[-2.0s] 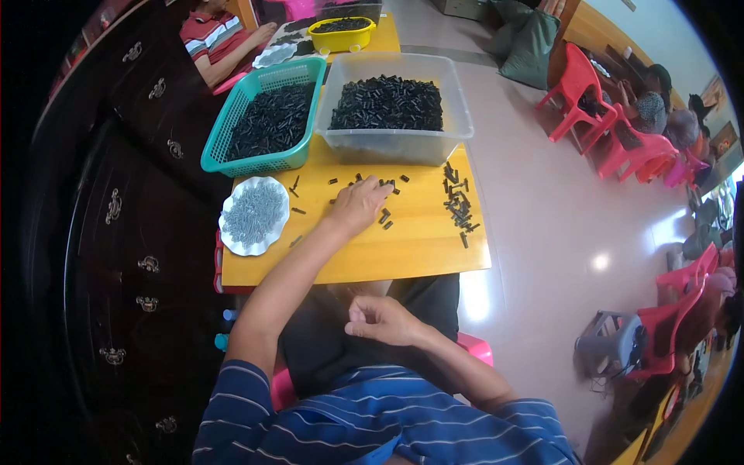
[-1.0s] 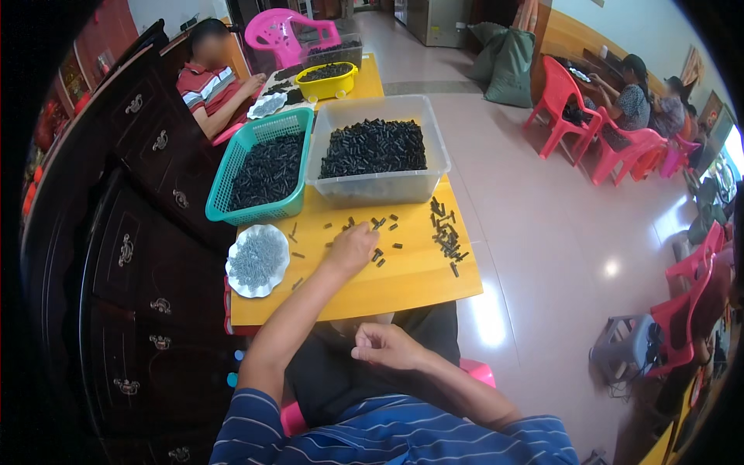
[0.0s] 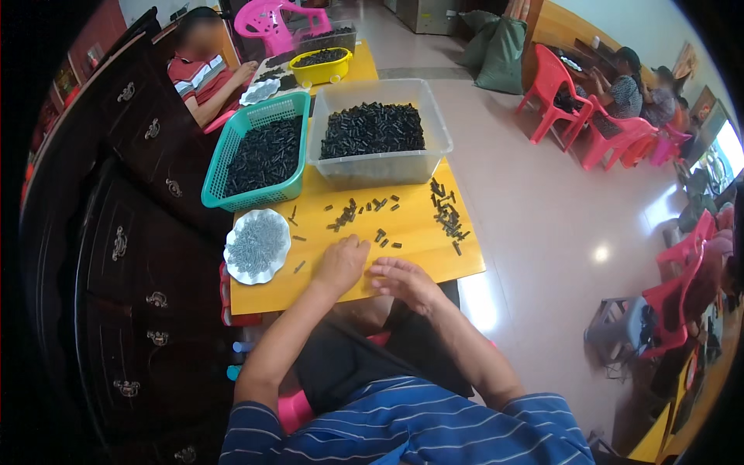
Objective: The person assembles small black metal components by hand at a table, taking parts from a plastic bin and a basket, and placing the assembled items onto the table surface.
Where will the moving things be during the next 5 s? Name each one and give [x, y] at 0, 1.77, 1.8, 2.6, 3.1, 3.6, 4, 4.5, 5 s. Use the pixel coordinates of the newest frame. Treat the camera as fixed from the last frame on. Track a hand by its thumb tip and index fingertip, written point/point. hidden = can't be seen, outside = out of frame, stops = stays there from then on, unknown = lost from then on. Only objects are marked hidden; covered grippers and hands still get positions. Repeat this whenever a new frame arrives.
black metal sleeve: [396, 245] hidden hidden [384, 288] stops
small black insert: hidden [335, 253] [335, 253] [335, 253] [335, 253] [335, 252] [351, 265] [377, 285] [381, 290]
left hand: [363, 251]/[360, 251] [367, 284]/[367, 279] [367, 283]/[367, 279] [372, 284]/[375, 281] [375, 288]/[378, 280] [332, 254]/[335, 244] [346, 261]/[345, 258] [370, 285]/[370, 280] [376, 284]/[376, 283]
right hand: [383, 265]/[377, 260] [392, 261]/[387, 255] [391, 260]/[385, 255] [390, 286]/[388, 283] [392, 288]/[391, 286] [395, 285]/[393, 284] [396, 285]/[393, 283] [393, 286]/[391, 284] [389, 292]/[391, 288]

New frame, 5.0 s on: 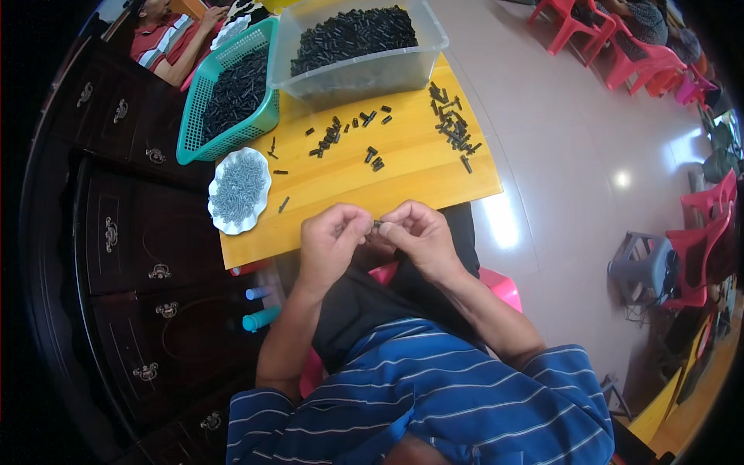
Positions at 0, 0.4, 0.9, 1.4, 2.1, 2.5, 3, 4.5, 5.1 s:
left hand: [366, 217]/[368, 215] [364, 213]/[370, 211] [370, 213]/[373, 204] [378, 229]/[379, 194] [386, 233]/[387, 206] [381, 231]/[381, 210] [383, 229]/[382, 212] [337, 179]/[338, 167] [372, 159]/[369, 152]
right hand: [384, 225]/[386, 220] [386, 223]/[388, 219] [390, 218]/[386, 214] [390, 218]/[380, 218] [392, 218]/[373, 225] [392, 218]/[376, 227] [395, 219]/[377, 223] [374, 244]/[368, 250] [375, 244]/[367, 246]

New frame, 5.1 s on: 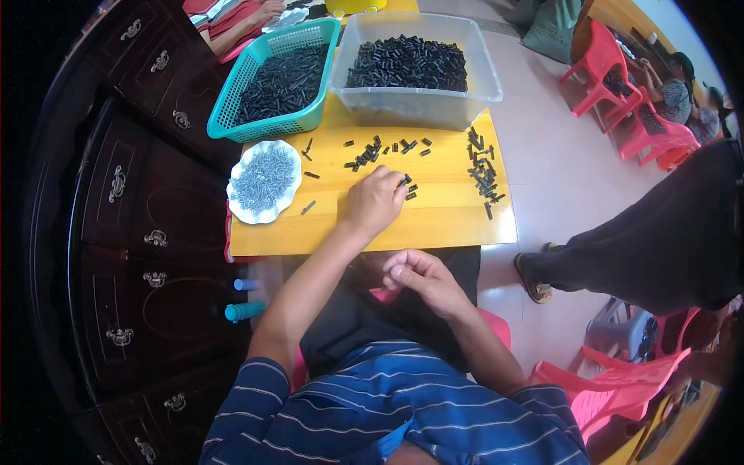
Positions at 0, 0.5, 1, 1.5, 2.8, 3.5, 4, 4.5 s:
black metal sleeve: [402, 184] [396, 213] [414, 245] [408, 250] hidden hidden [402, 256] [398, 256]
left hand: [403, 185]/[401, 177] [391, 215]/[390, 209] [407, 245]/[411, 236] [271, 195]/[269, 188] [221, 188]/[224, 174] [237, 189]/[234, 171] [247, 189]/[248, 176] [246, 183]/[246, 177]
right hand: [394, 266]/[385, 267] [406, 252]/[397, 250] [423, 237]/[418, 240] [419, 242]/[418, 244] [398, 244]/[395, 245] [401, 246]/[396, 247] [407, 251]/[403, 252] [404, 252]/[400, 253]

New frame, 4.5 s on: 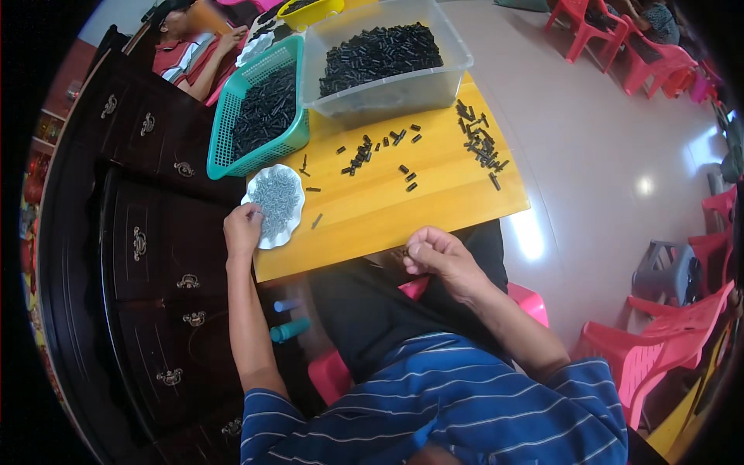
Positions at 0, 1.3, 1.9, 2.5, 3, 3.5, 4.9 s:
left hand: [257, 212]/[255, 207] [318, 179]/[317, 174] [376, 165]/[375, 157] [305, 182]/[303, 176] [274, 195]/[269, 187] [359, 235]/[357, 235] [390, 251]/[392, 235]

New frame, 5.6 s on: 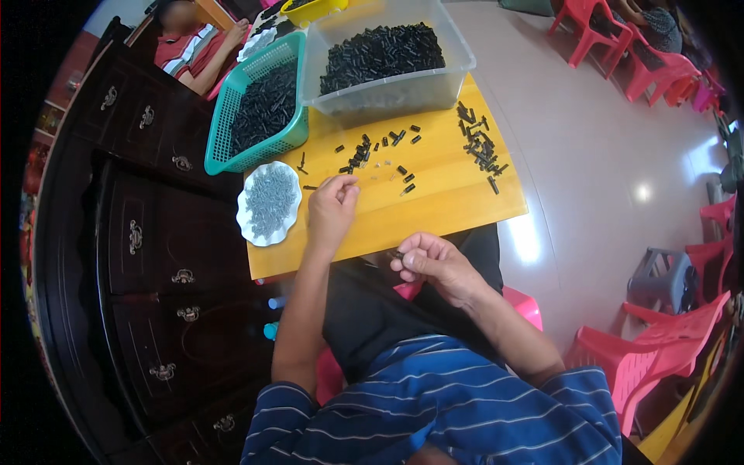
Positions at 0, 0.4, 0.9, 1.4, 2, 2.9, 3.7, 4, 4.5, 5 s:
small black insert: hidden hidden hidden [375, 228] [389, 255] hidden hidden hidden hidden hidden
left hand: [355, 187]/[353, 179] [364, 146]/[363, 141] [371, 144]/[368, 144] [368, 226]/[368, 222] [382, 254]/[384, 251] [386, 264]/[382, 235] [392, 262]/[391, 242] [391, 268]/[391, 245] [389, 275]/[384, 263] [396, 281]/[397, 264]
right hand: [407, 254]/[402, 249] [409, 251]/[404, 247] [410, 249]/[405, 247] [406, 252]/[401, 246] [404, 256]/[403, 251] [398, 251]/[391, 249] [400, 247]/[387, 249] [398, 255]/[384, 258] [392, 263]/[387, 272] [404, 270]/[398, 278]

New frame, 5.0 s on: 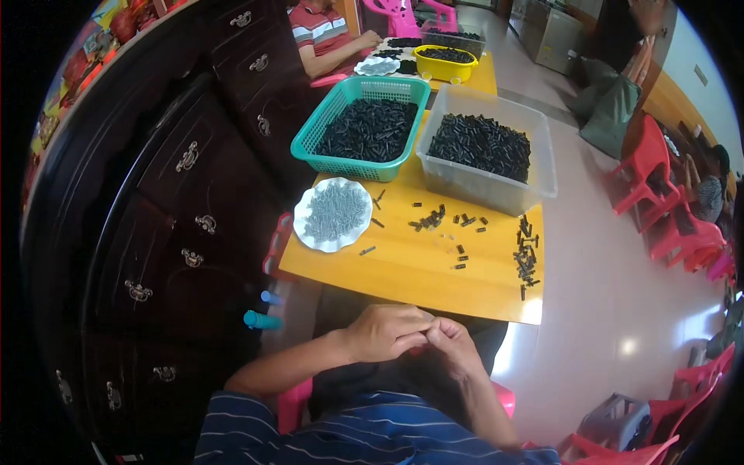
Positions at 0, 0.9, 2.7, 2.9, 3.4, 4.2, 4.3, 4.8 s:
black metal sleeve: [460, 266] [460, 266] [460, 266] [460, 266] [461, 266] [427, 301] [426, 304] [436, 303]
left hand: [423, 333]/[431, 321] [434, 245]/[439, 235] [407, 307]/[405, 304] [405, 306]/[404, 304] [403, 303]/[399, 301] [414, 300]/[415, 300] [417, 299]/[418, 299] [422, 298]/[422, 296]
right hand: [430, 327]/[419, 332] [419, 327]/[411, 330] [456, 279]/[458, 280] [472, 264]/[475, 259] [466, 267]/[468, 262] [432, 303]/[432, 297] [432, 305]/[429, 300] [438, 304]/[434, 295]

